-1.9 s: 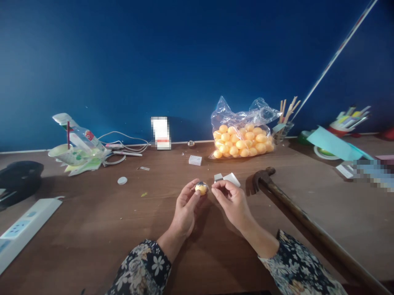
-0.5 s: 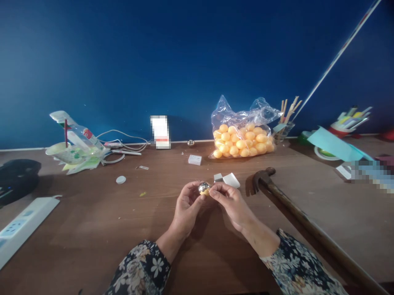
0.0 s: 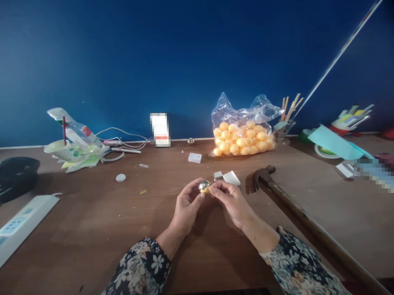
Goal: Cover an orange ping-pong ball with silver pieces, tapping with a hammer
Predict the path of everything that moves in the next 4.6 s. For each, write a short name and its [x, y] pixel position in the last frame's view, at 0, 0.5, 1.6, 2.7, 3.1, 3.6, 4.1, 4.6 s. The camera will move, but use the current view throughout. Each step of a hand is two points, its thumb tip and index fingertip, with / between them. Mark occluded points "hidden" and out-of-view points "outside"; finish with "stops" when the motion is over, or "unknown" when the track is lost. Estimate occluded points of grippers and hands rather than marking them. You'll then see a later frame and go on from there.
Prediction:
claw hammer with wooden handle: [295, 211] [295, 211] [295, 211] [295, 211] [295, 211] [295, 211] [291, 209] [310, 224]
right hand: [211, 189]/[212, 192] [210, 188]/[212, 192] [210, 190]/[212, 195] [209, 190]/[219, 192] [211, 187]/[213, 190] [222, 184]/[222, 182] [280, 197]/[276, 185] [286, 199]/[284, 203]

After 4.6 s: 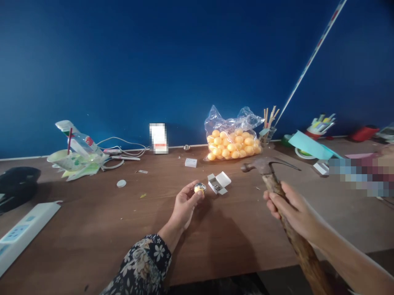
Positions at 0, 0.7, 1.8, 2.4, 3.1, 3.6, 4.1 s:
claw hammer with wooden handle: [284, 210] [256, 213] [253, 212] [249, 213] [276, 199] [270, 198] [270, 198]
right hand: [268, 192]/[267, 196] [239, 207]/[232, 203] [238, 207]/[232, 201] [239, 206]/[230, 198] [264, 188]/[262, 183] [243, 179]/[242, 178] [217, 181]/[219, 188]

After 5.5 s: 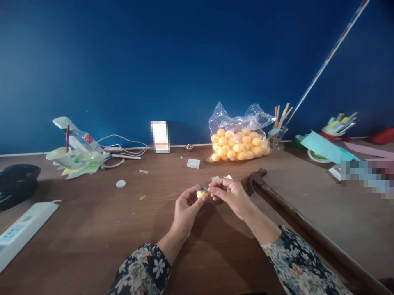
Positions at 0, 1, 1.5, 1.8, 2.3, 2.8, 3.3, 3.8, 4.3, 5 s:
right hand: [210, 189]/[210, 189] [208, 196]/[207, 198] [208, 195]/[208, 198] [207, 196]/[207, 198] [207, 196]/[207, 199] [207, 195]/[207, 199] [208, 196]/[208, 199] stops

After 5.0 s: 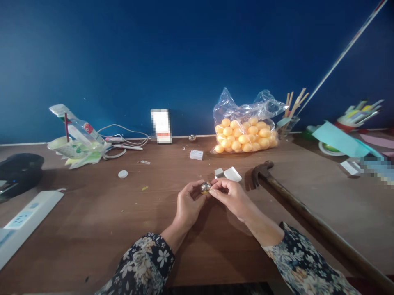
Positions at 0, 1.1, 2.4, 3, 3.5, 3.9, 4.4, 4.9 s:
claw hammer with wooden handle: [295, 208] [295, 208] [295, 208] [295, 208] [295, 208] [291, 204] [294, 228] [274, 231]
right hand: [210, 191]/[211, 194] [209, 189]/[209, 184] [208, 185]/[209, 182] [208, 192]/[211, 178] [220, 192]/[218, 179] [274, 186]/[273, 176] [274, 201]/[270, 209] [253, 209]/[252, 216]

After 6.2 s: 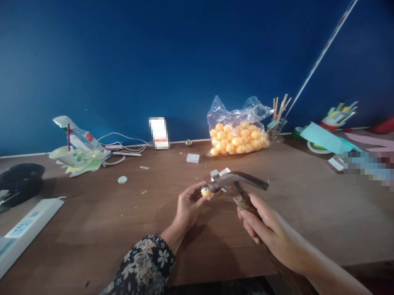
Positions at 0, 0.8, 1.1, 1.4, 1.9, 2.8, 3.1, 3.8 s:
orange ping-pong ball studded with silver tacks: [207, 192] [206, 190] [205, 190] [205, 190] [205, 190] [202, 189] stops
claw hammer with wooden handle: [257, 225] [257, 223] [256, 224] [257, 224] [259, 223] [252, 224] [282, 207] [279, 200]
left hand: [212, 198]/[205, 184] [209, 195]/[203, 183] [210, 195]/[203, 183] [210, 195]/[203, 183] [209, 194]/[203, 182] [203, 189]/[201, 185] [198, 186]/[198, 183] [200, 187]/[199, 184]
right hand: [242, 209]/[242, 216] [241, 209]/[241, 216] [241, 209]/[241, 216] [243, 209]/[241, 214] [245, 207]/[243, 212] [240, 207]/[237, 212] [262, 191]/[254, 181] [265, 185]/[261, 177]

